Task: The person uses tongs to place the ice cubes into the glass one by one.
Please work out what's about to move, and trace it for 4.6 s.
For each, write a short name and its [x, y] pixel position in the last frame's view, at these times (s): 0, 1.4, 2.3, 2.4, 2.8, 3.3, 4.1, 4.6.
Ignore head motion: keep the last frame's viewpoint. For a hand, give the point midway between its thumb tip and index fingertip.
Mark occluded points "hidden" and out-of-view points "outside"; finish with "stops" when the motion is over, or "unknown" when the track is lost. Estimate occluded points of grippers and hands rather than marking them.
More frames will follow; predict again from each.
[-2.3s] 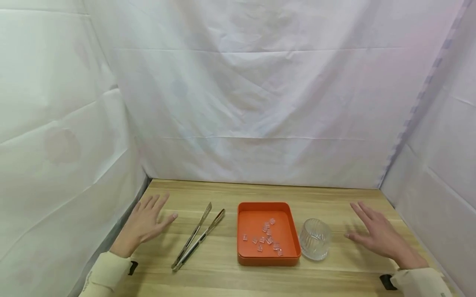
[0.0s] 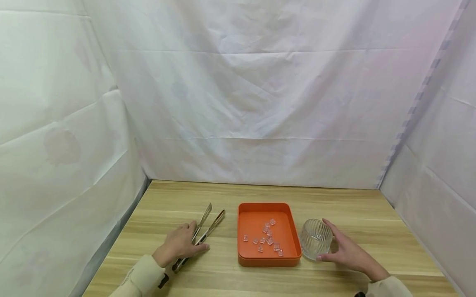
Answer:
metal tongs: [199, 236] [199, 237] [197, 232] [197, 231] [198, 225] [203, 225] [209, 223] [217, 226]
left hand: [201, 237] [203, 234] [201, 231] [200, 230] [201, 226] [212, 223] [217, 224] [225, 227]

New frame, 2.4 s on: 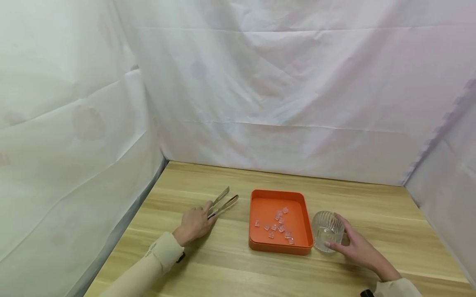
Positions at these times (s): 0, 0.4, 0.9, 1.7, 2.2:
metal tongs: [210, 214] [211, 209] [215, 209] [221, 208] [229, 211]
left hand: [213, 213] [214, 210] [224, 207] [229, 209] [237, 212]

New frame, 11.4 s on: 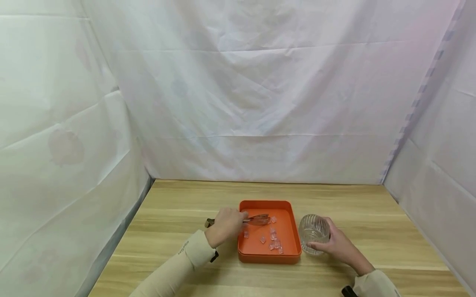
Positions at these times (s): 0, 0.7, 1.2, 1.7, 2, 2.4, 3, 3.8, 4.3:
metal tongs: [240, 220] [239, 220] [237, 219] [238, 215] [237, 213] [244, 212] [255, 211] [271, 214] [276, 215]
clear ice cube: [266, 220] [265, 217] [265, 215] [265, 210] [265, 207] [273, 206] [286, 204] [304, 211] [310, 214]
left hand: [245, 225] [244, 224] [243, 224] [244, 220] [244, 218] [251, 216] [263, 216] [277, 219] [283, 222]

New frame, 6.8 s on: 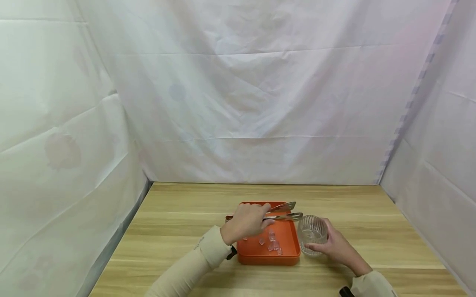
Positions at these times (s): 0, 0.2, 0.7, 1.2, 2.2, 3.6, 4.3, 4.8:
metal tongs: [265, 214] [258, 213] [248, 215] [245, 217] [245, 218] [244, 217] [244, 215] [247, 214]
clear ice cube: [269, 222] [269, 222] [269, 222] [269, 222] [269, 222] [269, 216] [269, 212] [273, 210]
left hand: [272, 220] [265, 218] [255, 220] [252, 221] [250, 224] [250, 222] [249, 220] [252, 218]

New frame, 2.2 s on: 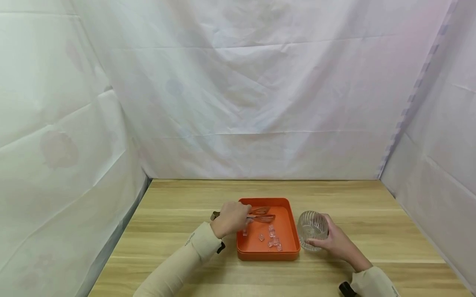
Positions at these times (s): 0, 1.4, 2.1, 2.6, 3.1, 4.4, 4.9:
metal tongs: [245, 215] [243, 214] [243, 212] [246, 211] [250, 211] [275, 213] [281, 217]
clear ice cube: [268, 218] [269, 213] [269, 209] [273, 207] [278, 207] [310, 211] [316, 217]
left hand: [249, 222] [249, 219] [249, 217] [252, 216] [256, 216] [282, 218] [290, 224]

